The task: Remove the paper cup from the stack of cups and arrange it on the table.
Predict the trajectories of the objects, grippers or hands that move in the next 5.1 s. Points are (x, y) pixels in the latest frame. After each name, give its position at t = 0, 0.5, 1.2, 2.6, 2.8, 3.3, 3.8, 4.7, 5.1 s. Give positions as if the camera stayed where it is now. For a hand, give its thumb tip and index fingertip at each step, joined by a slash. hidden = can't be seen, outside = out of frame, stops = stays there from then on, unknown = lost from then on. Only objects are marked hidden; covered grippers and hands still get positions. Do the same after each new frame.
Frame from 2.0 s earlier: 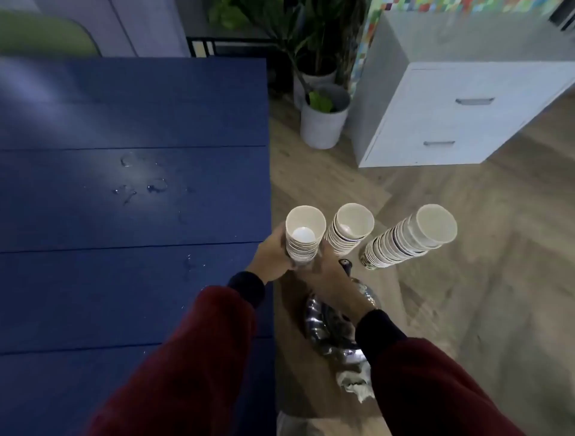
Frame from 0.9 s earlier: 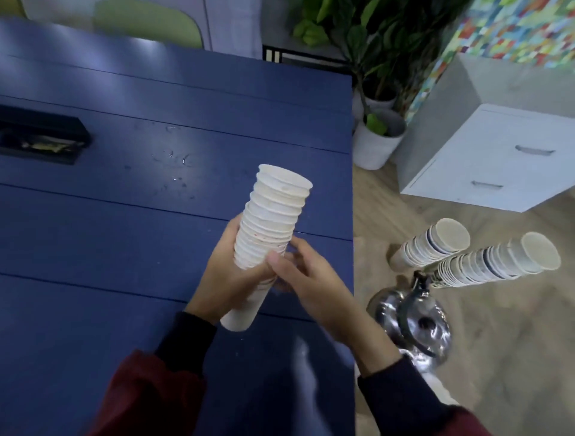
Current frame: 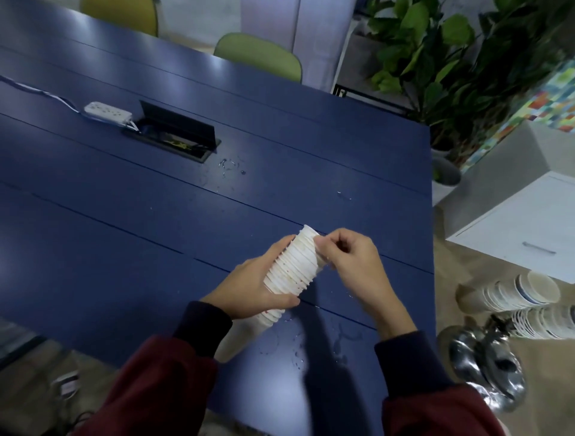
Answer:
stack of white paper cups: (277, 288) (244, 248) (211, 175) (209, 180) (209, 180) (209, 180) (209, 180) (210, 177) (216, 204)
white paper cup: hidden hidden hidden hidden hidden (280, 216) (328, 206) (324, 210) (324, 210)
white paper cup: hidden (289, 199) (276, 186) (257, 225) (257, 223) (264, 229) (284, 189) (281, 199) (281, 199)
left hand: (300, 301)/(301, 233) (266, 258)/(262, 212) (224, 193)/(210, 159) (274, 238)/(260, 221) (272, 238)/(261, 220) (278, 246)/(271, 227) (289, 199)/(284, 180) (225, 203)/(201, 181) (240, 222)/(229, 192)
right hand: (317, 241)/(324, 257) (315, 186)/(321, 202) (311, 190)/(304, 198) (352, 225)/(356, 222) (326, 219)/(335, 214) (292, 213)/(288, 222) (323, 212)/(325, 212) (205, 181)/(207, 161) (245, 187)/(245, 197)

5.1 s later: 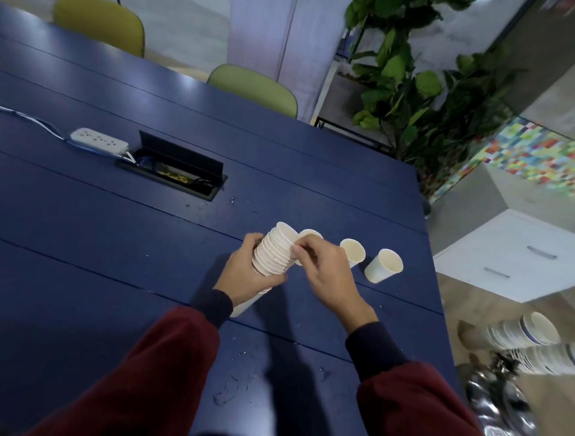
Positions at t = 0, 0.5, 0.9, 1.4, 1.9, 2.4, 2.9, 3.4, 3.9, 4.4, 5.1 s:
stack of white paper cups: (266, 264) (288, 308) (287, 308) (283, 314) (266, 311) (274, 315) (251, 318) (266, 339) (259, 355) (200, 325) (197, 304)
white paper cup: hidden (368, 279) (386, 299) stops
dotted paper cup: hidden hidden hidden hidden hidden hidden (320, 263) (308, 280) stops
dotted paper cup: hidden hidden hidden hidden hidden hidden hidden hidden hidden (284, 238) (269, 236)
left hand: (286, 280)/(270, 245) (312, 317)/(307, 273) (310, 317)/(304, 276) (308, 324)/(308, 283) (289, 313)/(284, 277) (302, 315)/(295, 283) (283, 304)/(266, 276) (303, 332)/(294, 308) (291, 345)/(283, 312) (239, 308)/(225, 286) (237, 301)/(237, 282)
right hand: (297, 246)/(297, 256) (394, 282)/(388, 289) (381, 309)/(384, 293) (321, 291)/(316, 307) (348, 293)/(344, 289) (302, 287)/(301, 298) (332, 269)/(327, 275) (301, 303)/(296, 309) (294, 307)/(289, 326) (283, 251)/(280, 246) (236, 276)/(236, 288)

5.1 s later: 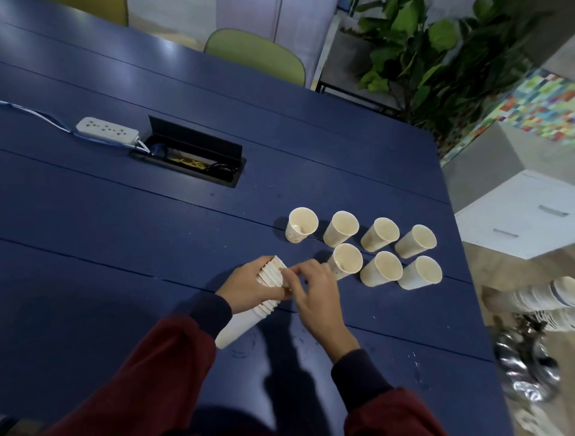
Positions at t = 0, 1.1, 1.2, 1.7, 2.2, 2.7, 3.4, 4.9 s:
stack of white paper cups: (254, 301) (280, 333) (293, 337) (351, 352) (372, 361) (402, 326) (406, 318) (365, 362)
dotted paper cup: hidden (308, 248) (308, 248) (308, 248) (308, 248) (312, 247) (301, 251) (308, 262)
white paper cup: hidden hidden hidden (425, 308) (453, 307) stops
left hand: (291, 294)/(285, 274) (319, 325)/(305, 311) (330, 329)/(318, 315) (394, 340)/(369, 320) (409, 334)/(378, 320) (347, 245)/(332, 262) (304, 259)/(306, 271) (399, 362)/(371, 325)
right hand: (286, 269)/(287, 281) (314, 301)/(321, 326) (326, 304)/(332, 329) (461, 311)/(453, 328) (446, 311)/(451, 302) (391, 341)/(397, 312) (392, 331)/(403, 307) (438, 314)/(434, 327)

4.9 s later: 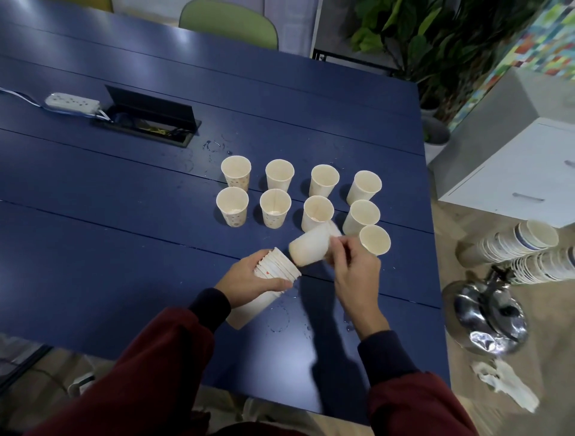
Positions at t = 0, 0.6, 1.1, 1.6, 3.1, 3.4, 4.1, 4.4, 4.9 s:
stack of white paper cups: (263, 288) (267, 288) (276, 286) (261, 282) (201, 252) (192, 259) (212, 318) (213, 328) (226, 321)
white paper cup: (373, 241) (368, 244) (367, 250) stops
white paper cup: (315, 245) (330, 250) stops
dotted paper cup: hidden hidden hidden hidden (242, 212) (243, 245) (243, 250) stops
white paper cup: hidden hidden hidden hidden hidden hidden hidden (254, 289) (242, 296)
left hand: (291, 285)/(281, 258) (297, 285)/(283, 254) (305, 288)/(294, 256) (288, 281)/(285, 253) (209, 233)/(220, 232) (187, 238)/(211, 243) (219, 319)/(235, 308) (222, 331)/(237, 315) (241, 313)/(256, 299)
right hand: (334, 240)/(330, 252) (357, 246)/(391, 233) (356, 253)/(387, 243) (292, 249)/(297, 269) (247, 214)/(251, 226) (238, 249)/(243, 248) (234, 294)/(233, 318) (282, 288)/(273, 299) (250, 295)/(256, 305)

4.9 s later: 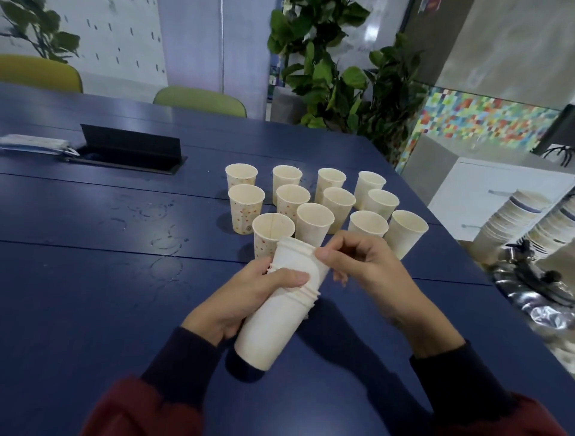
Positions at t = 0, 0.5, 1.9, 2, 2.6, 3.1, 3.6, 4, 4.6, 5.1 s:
stack of white paper cups: (277, 316) (231, 265) (204, 277) (204, 277) (204, 277) (163, 261) (147, 256) (144, 253) (154, 237) (136, 218)
white paper cup: (299, 265) (359, 232) (338, 263) (340, 268) (343, 274) stops
dotted paper cup: hidden hidden hidden hidden hidden hidden (203, 202) (205, 256) (203, 251) (203, 251)
left hand: (308, 279)/(312, 276) (256, 245)/(231, 217) (373, 280)/(334, 250) (373, 292)/(330, 254) (182, 284)/(153, 242) (198, 281)/(177, 239) (175, 260)/(134, 231) (172, 254)/(125, 228) (188, 244)/(155, 217) (162, 221)/(128, 196)
right hand: (315, 252)/(324, 268) (406, 214)/(396, 229) (414, 264)/(415, 273) (410, 267)/(412, 271) (241, 270)/(246, 250) (159, 242)/(174, 267) (227, 173)/(228, 199) (194, 240)/(216, 258) (152, 205)/(162, 214) (201, 171)/(201, 179)

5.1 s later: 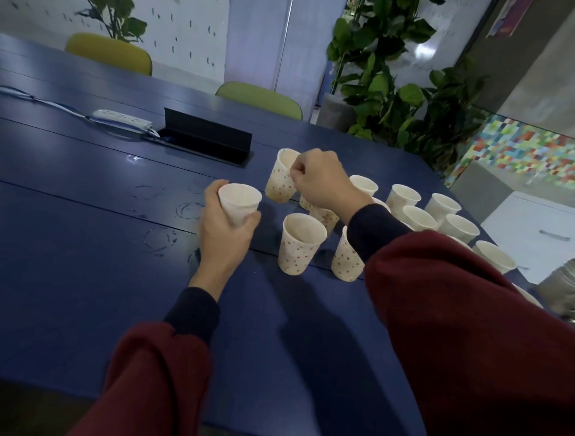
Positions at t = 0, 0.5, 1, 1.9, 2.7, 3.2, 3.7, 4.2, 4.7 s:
dotted paper cup: (283, 176) (285, 198) hidden hidden hidden hidden hidden (448, 263) hidden
stack of paper cups with blue stripe: (559, 288) (559, 288) (559, 288) (559, 288) outside outside outside outside (494, 234)
left hand: (259, 213)/(230, 185) (268, 220)/(225, 181) (363, 161)/(342, 149) outside outside/(569, 287) outside/(569, 268) outside outside outside/(504, 194)
right hand: (299, 170)/(294, 178) (302, 179)/(293, 175) (387, 181)/(386, 180) outside outside outside outside unknown

